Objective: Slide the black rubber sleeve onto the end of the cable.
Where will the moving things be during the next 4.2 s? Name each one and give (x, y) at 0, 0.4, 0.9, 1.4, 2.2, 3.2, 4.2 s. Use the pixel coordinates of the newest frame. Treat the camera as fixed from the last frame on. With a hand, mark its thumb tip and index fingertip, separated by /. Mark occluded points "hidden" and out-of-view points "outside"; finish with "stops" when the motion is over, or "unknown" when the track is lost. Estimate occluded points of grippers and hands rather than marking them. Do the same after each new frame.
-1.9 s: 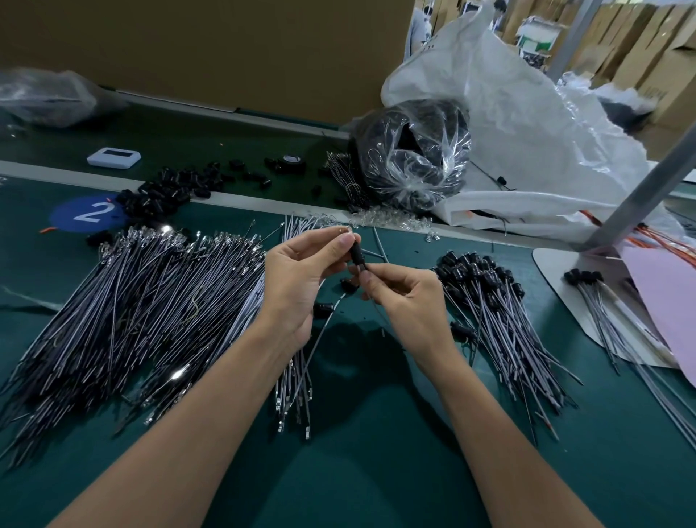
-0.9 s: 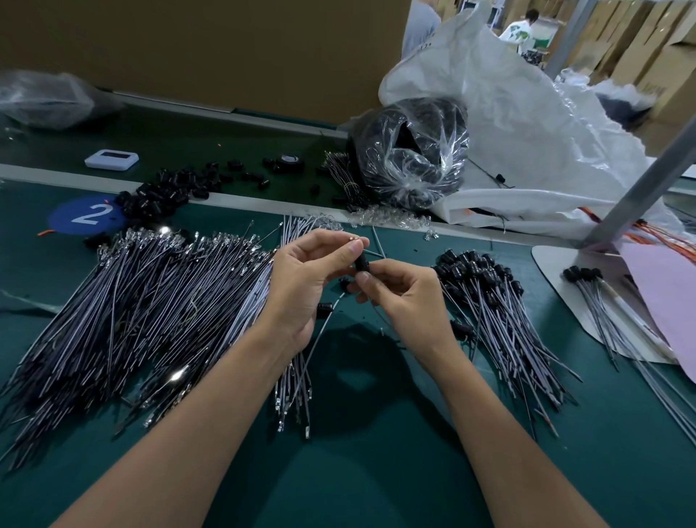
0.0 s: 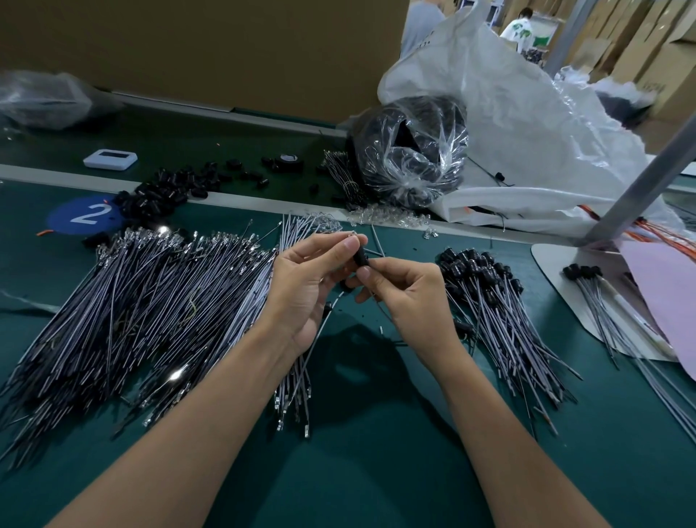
cable pair with black rubber sleeve: (361, 259) (363, 261) (364, 244) (365, 241) (367, 245) (368, 261) (361, 255)
left hand: (358, 245)/(360, 240) (359, 248)/(363, 237) (378, 259)/(379, 238) (379, 255)/(380, 235) (379, 254)/(381, 242) (370, 252)/(369, 241) (357, 240)/(357, 233)
right hand: (360, 270)/(351, 265) (359, 270)/(352, 272) (364, 269)/(355, 269) (359, 269)/(351, 272) (367, 265)/(361, 285) (355, 272)/(360, 265) (360, 268)/(364, 267)

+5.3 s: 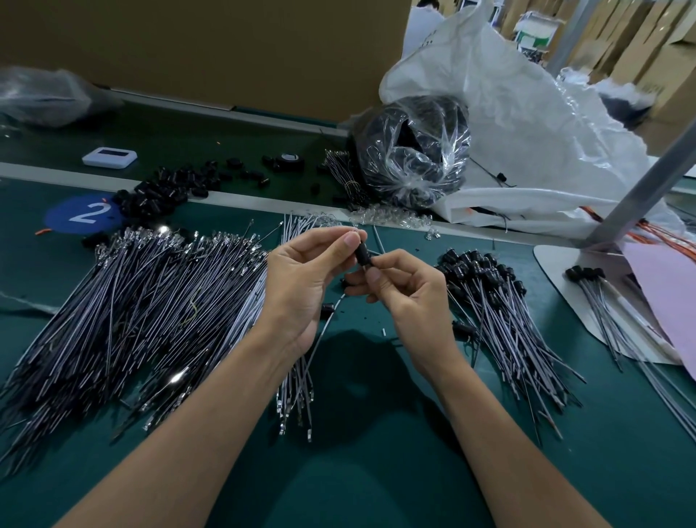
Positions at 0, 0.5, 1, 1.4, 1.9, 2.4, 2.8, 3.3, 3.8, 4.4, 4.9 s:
cable pair with black rubber sleeve: (363, 257) (361, 273) (376, 263) (370, 248) (376, 252) (367, 241) (363, 247) (348, 237) (354, 249) (369, 263) (371, 272)
left hand: (358, 242)/(359, 234) (372, 252)/(366, 255) (380, 254)/(373, 239) (381, 261)/(383, 242) (387, 270)/(388, 257) (381, 253)/(390, 248) (386, 260)/(386, 244) (360, 255)/(362, 237) (371, 262)/(369, 243) (383, 277)/(382, 258) (378, 289)/(378, 269)
right hand: (364, 270)/(364, 271) (360, 278)/(356, 269) (369, 269)/(359, 275) (369, 266)/(364, 278) (374, 268)/(366, 276) (368, 265)/(360, 282) (370, 273)/(362, 286) (446, 231)/(430, 214) (438, 232)/(431, 233) (377, 262)/(378, 253) (385, 263)/(384, 247)

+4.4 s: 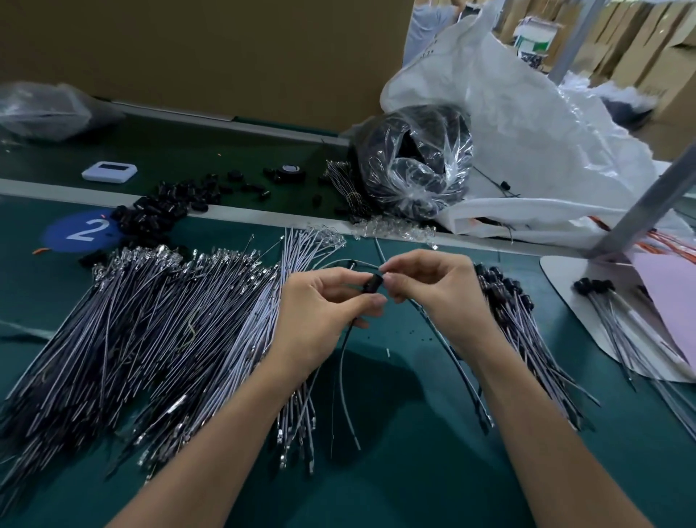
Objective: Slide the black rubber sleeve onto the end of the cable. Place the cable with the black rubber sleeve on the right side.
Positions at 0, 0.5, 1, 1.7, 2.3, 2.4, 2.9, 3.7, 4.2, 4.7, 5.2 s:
cable pair with black rubber sleeve: (372, 284) (374, 292) (376, 292) (377, 303) (383, 303) (382, 308) (389, 293) hidden hidden hidden hidden
small clear bulb: (384, 273) (388, 279) (389, 282) (387, 295) (395, 295) (393, 300) hidden hidden hidden hidden hidden
white cable: hidden hidden hidden hidden hidden hidden hidden (310, 330) (327, 294) (358, 279) (394, 281)
left hand: (386, 298)/(386, 279) (382, 310)/(381, 290) (384, 308)/(385, 288) (384, 317)/(387, 301) (387, 318)/(391, 303) (385, 321)/(390, 310) (400, 312)/(397, 286) (309, 257)/(314, 253) (330, 287)/(322, 290) (360, 279)/(351, 281) (384, 298)/(384, 289)
right hand: (380, 281)/(381, 272) (389, 282)/(387, 267) (391, 284)/(389, 275) (393, 295)/(383, 289) (397, 294)/(389, 289) (394, 299)/(385, 293) (392, 288)/(386, 282) (413, 286)/(406, 282) (352, 290)/(355, 301) (365, 277)/(358, 285) (405, 256)/(388, 268)

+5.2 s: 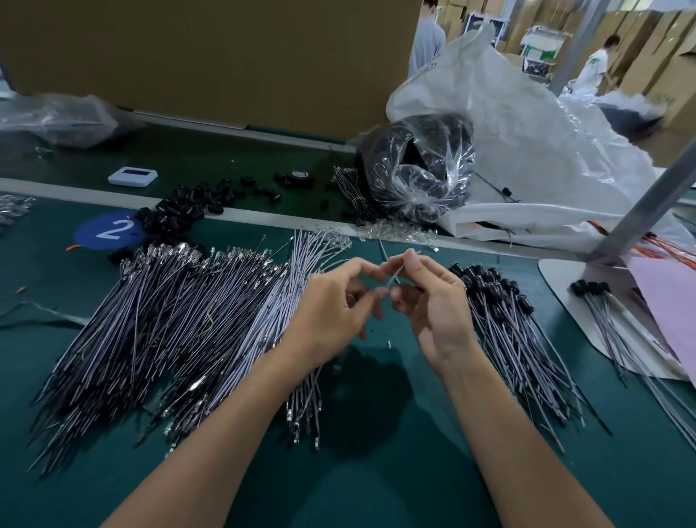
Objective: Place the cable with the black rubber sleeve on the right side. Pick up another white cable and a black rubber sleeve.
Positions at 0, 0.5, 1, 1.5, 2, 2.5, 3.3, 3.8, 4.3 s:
white cable: (394, 275) (432, 266) (410, 305) (421, 299) (409, 296) (396, 300) (438, 293) (423, 257) (389, 268)
dark cable: hidden hidden hidden hidden (311, 251) (394, 324) (440, 299) (425, 298) (387, 272)
black rubber sleeve: (356, 299) (356, 299) (356, 299) (356, 299) (356, 299) (356, 299) (356, 299) (355, 283) (353, 267)
left hand: (385, 292)/(385, 283) (220, 295)/(226, 298) (212, 301)/(220, 293) (236, 263)/(244, 266) (322, 250)/(340, 243) (375, 313)/(402, 319) (326, 262)/(353, 256) (369, 270)/(371, 266) (358, 278)/(362, 257)
right hand: (404, 253)/(389, 264) (432, 262)/(426, 249) (434, 252)/(430, 261) (434, 252)/(424, 244) (412, 259)/(409, 257) (388, 276)/(384, 280) (438, 259)/(434, 259) (417, 261)/(415, 263) (397, 270)/(396, 270)

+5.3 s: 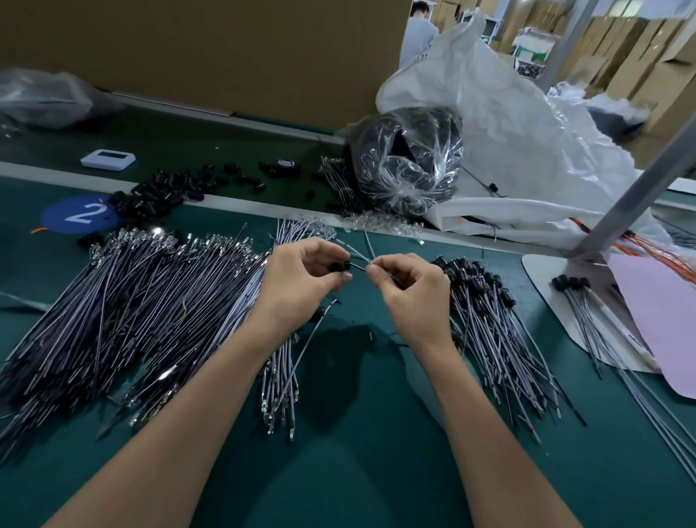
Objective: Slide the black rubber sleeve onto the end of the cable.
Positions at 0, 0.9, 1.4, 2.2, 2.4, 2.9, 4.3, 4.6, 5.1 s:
white cable: (363, 268) (376, 272) (395, 298) (371, 257) (372, 255) (375, 259) (340, 245) (361, 236) (372, 334)
dark cable: (363, 271) hidden hidden (368, 260) (368, 260) (373, 262) (340, 248) (361, 238) (381, 332)
black rubber sleeve: (339, 267) (362, 266) (364, 264) (335, 248) (338, 249) (349, 256) (379, 267) (415, 240) (363, 258)
left hand: (348, 280)/(349, 260) (356, 275)/(359, 255) (358, 266)/(360, 257) (328, 249)/(330, 240) (330, 249)/(334, 243) (341, 255)/(343, 248) (292, 227)/(295, 225) (309, 235)/(315, 232) (358, 258)/(370, 264)
right hand: (370, 266)/(368, 267) (370, 268)/(369, 269) (371, 264)/(371, 262) (383, 260)/(381, 251) (385, 259)/(382, 251) (387, 263)/(386, 264) (371, 274)/(381, 274) (421, 240)/(416, 238) (356, 264)/(369, 255)

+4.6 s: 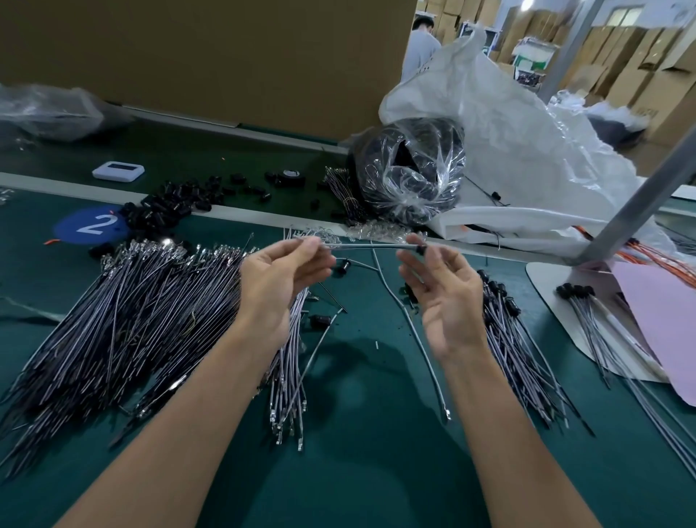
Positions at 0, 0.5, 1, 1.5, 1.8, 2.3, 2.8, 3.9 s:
white cable: (368, 246) (379, 344) (372, 327) (369, 327) (370, 326) (370, 325) (361, 303) (378, 342)
dark cable: (368, 248) (387, 341) (376, 329) (374, 329) (374, 328) (377, 337) hidden hidden
black rubber sleeve: (421, 250) (370, 268) (358, 268) (354, 272) (355, 271) (355, 272) (353, 273) (349, 274)
left hand: (316, 245)/(322, 242) (365, 268)/(376, 274) (355, 260)/(362, 253) (356, 258)/(355, 251) (353, 257)/(355, 250) (358, 260)/(353, 254) (355, 263)/(350, 254) (352, 261)/(348, 257)
right hand: (427, 250)/(422, 248) (363, 274)/(375, 265) (355, 286)/(351, 287) (352, 285)/(350, 286) (354, 285)/(351, 285) (357, 282)/(349, 286) (358, 284)/(347, 284) (352, 286)/(347, 289)

